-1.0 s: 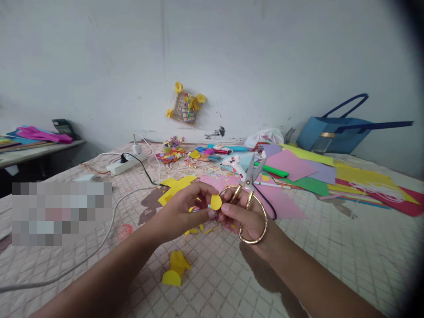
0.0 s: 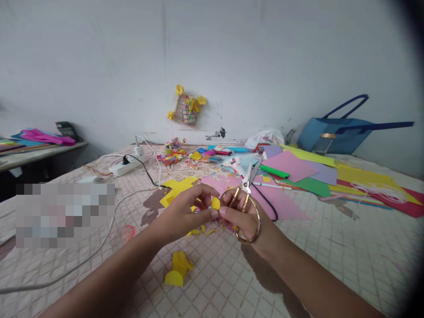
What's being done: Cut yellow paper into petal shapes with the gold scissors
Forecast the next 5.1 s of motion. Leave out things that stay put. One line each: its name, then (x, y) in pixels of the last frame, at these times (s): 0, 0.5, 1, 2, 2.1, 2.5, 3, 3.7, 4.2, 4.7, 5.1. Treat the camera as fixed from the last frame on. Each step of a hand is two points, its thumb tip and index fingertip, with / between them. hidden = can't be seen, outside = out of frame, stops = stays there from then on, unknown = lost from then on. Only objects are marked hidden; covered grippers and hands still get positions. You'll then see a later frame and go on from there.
gold scissors: (245, 193) (246, 193) (247, 192) (242, 195) (241, 195) (241, 195) (244, 194) (242, 196) (243, 196) (241, 200) (227, 213)
small folded yellow paper petal: (215, 203) (215, 203) (216, 202) (217, 198) (216, 199) (214, 200) (216, 197) (215, 202) (217, 204) (210, 198) (203, 195)
left hand: (219, 212)/(218, 200) (217, 211)/(218, 196) (210, 200)/(213, 190) (215, 208)/(216, 202) (213, 207)/(215, 201) (213, 203)/(211, 189) (211, 206)/(211, 205) (212, 201)/(209, 198) (212, 202)/(211, 204) (211, 203)/(204, 199) (209, 197)/(207, 193)
right hand: (219, 210)/(225, 206) (218, 210)/(225, 204) (220, 205)/(227, 204) (217, 210)/(226, 207) (216, 211)/(225, 208) (215, 212)/(225, 211) (217, 208)/(226, 208) (217, 213)/(225, 210) (218, 211)/(226, 210) (222, 210)/(228, 209) (213, 221)/(228, 221)

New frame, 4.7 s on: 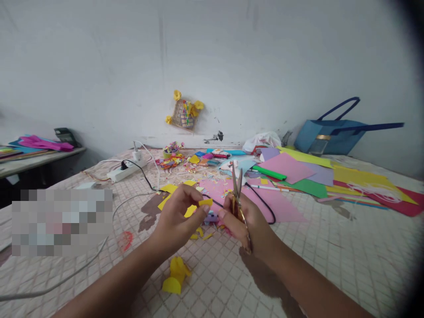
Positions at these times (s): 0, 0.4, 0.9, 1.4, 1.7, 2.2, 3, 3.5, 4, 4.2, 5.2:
gold scissors: (238, 203) (224, 217) (222, 218) (220, 217) (220, 216) (233, 203) (239, 198) (232, 204) (221, 218) stops
small folded yellow paper petal: (206, 202) (199, 199) (200, 202) (198, 202) (201, 201) (203, 204) (215, 213) (205, 203) (199, 198) stops
left hand: (207, 208)/(200, 204) (205, 202)/(203, 198) (206, 204)/(193, 194) (206, 205)/(193, 192) (206, 206)/(197, 195) (209, 208)/(201, 204) (210, 218)/(221, 210) (211, 206)/(205, 206) (206, 200)/(202, 203) stops
right hand: (219, 214)/(225, 213) (210, 226)/(225, 225) (210, 229)/(220, 228) (210, 228)/(217, 228) (212, 223)/(222, 230) (217, 210)/(224, 221) (217, 212)/(219, 218) (218, 206)/(226, 219) (208, 227)/(218, 230) (208, 227)/(216, 230) (206, 228)/(214, 229)

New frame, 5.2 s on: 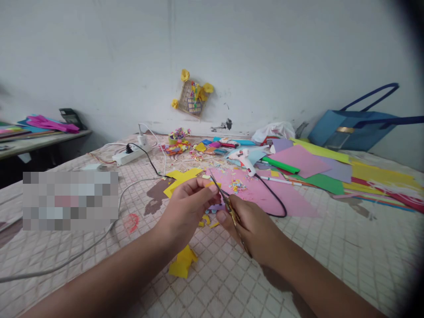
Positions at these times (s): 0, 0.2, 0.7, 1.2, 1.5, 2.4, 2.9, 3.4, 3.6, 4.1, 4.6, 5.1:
gold scissors: (229, 207) (229, 206) (241, 192) (252, 186) (256, 184) (251, 187) (252, 187) (257, 183) (257, 183) (254, 183) (254, 185) hidden
small folded yellow paper petal: (211, 185) (211, 185) (221, 192) (228, 208) (231, 201) (230, 199) (224, 195) (226, 193) (226, 193) (228, 197) (226, 196) (200, 175)
left hand: (220, 188)/(215, 192) (220, 187)/(215, 192) (223, 194)/(220, 196) (223, 213)/(237, 210) (227, 210)/(233, 202) (229, 208)/(230, 209) (219, 190)/(218, 194) (220, 192)/(219, 196) (219, 190)/(219, 195) (221, 193)/(225, 195) (225, 195)/(224, 206) (201, 172)/(204, 178)
right hand: (216, 216)/(223, 217) (215, 216)/(222, 218) (227, 200)/(233, 214) (234, 203)/(239, 213) (233, 203)/(234, 210) (226, 207)/(231, 208) (230, 201)/(234, 206) (235, 193)/(239, 200) (235, 193)/(240, 201) (232, 194)/(235, 203) (233, 192)/(236, 202) unknown

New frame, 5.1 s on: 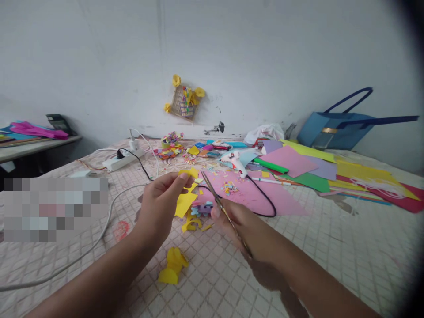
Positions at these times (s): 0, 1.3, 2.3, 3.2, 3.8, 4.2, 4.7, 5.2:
gold scissors: hidden (234, 192) (237, 188) (247, 193) (277, 184) (269, 186) (255, 189) (227, 201)
small folded yellow paper petal: (188, 179) (202, 186) hidden hidden hidden hidden hidden hidden
large notched yellow paper sheet: (184, 199) (184, 199) (181, 195) (181, 175) (220, 170) (227, 165) (204, 173) (150, 161)
left hand: (189, 176)/(192, 182) (206, 188)/(207, 198) (180, 205)/(193, 191) (169, 164)/(166, 162) (228, 262)/(227, 270) (237, 228)/(234, 206) (224, 204)/(224, 193) (175, 169)/(185, 195)

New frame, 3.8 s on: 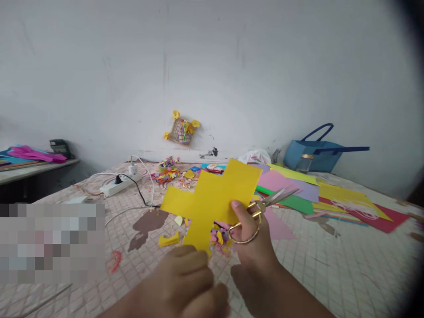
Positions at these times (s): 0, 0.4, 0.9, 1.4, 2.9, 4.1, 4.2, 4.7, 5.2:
gold scissors: (257, 208) (252, 210) (239, 214) (219, 225) (212, 235) (217, 230) stops
large notched yellow paper sheet: (211, 198) (217, 192) (197, 200) (153, 190) (164, 196) (173, 202) (179, 206) (173, 202) (173, 202)
left hand: (218, 283)/(217, 292) (227, 251)/(225, 231) (215, 228)/(216, 218) (174, 196)/(182, 221) (180, 204)/(184, 231) (188, 211)/(189, 239) (189, 213)/(191, 239) (189, 213)/(193, 242) (190, 214)/(192, 245)
right hand: (234, 200)/(231, 199) (229, 214)/(230, 204) (219, 213)/(216, 201) (204, 220)/(205, 238) (197, 237)/(202, 249) (202, 230)/(207, 246) (202, 230)/(208, 246) (199, 234)/(205, 245) (199, 232)/(205, 246)

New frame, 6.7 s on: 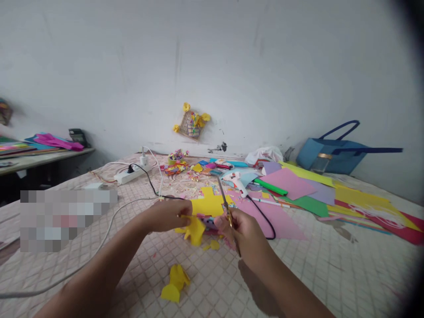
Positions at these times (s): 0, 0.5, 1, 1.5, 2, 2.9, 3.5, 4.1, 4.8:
gold scissors: (229, 216) (236, 207) (235, 209) (234, 209) (233, 209) (232, 212) (233, 212) (231, 212) (231, 215)
small yellow paper rectangle: (195, 230) (207, 217) (210, 221) (210, 221) (211, 222) (210, 226) (210, 221) (210, 221) (214, 227)
left hand: (189, 222)/(187, 221) (205, 215)/(200, 208) (203, 216)/(204, 213) (208, 214)/(205, 215) (208, 217)/(207, 215) (212, 219)/(206, 226) (207, 231)/(212, 217) (208, 229)/(212, 218) (212, 221)/(205, 229)
right hand: (213, 219)/(224, 230) (222, 205)/(224, 221) (214, 219)/(216, 221) (214, 224)/(214, 219) (215, 225)/(215, 219) (213, 228)/(215, 223) (216, 224)/(215, 221) (214, 225)/(214, 222) (215, 231)/(214, 225)

